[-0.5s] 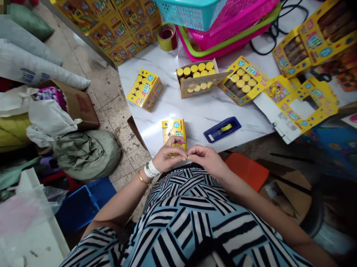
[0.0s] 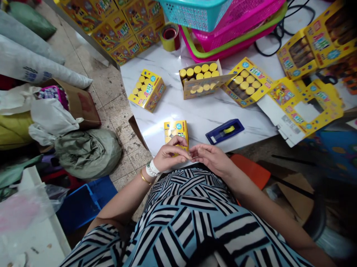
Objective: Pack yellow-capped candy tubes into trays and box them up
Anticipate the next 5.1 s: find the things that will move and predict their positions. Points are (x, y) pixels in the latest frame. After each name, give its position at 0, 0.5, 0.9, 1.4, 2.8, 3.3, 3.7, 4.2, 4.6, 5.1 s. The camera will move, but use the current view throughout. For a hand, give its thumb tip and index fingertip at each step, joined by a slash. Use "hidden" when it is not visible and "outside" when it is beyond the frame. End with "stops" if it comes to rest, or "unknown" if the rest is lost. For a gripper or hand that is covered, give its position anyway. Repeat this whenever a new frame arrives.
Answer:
strip of clear tape: (190, 156) (192, 158) (187, 157) hidden hidden hidden (198, 156) (204, 158) (212, 153) (201, 155)
left hand: (188, 162)/(192, 160) (190, 160)/(194, 158) (189, 156)/(193, 142) (167, 138)/(187, 138) (178, 152)/(183, 138) (185, 154)/(191, 140) (183, 160)/(195, 152) (192, 167)/(206, 162) (194, 160)/(199, 152) (197, 155)/(196, 155)
right hand: (195, 151)/(190, 152) (187, 161)/(189, 165) (185, 157)/(187, 164) (193, 151)/(192, 143) (204, 151)/(205, 166) (193, 148)/(192, 151) (202, 158)/(200, 158) (207, 158)/(208, 162) (221, 154)/(220, 156) (209, 159)/(207, 161)

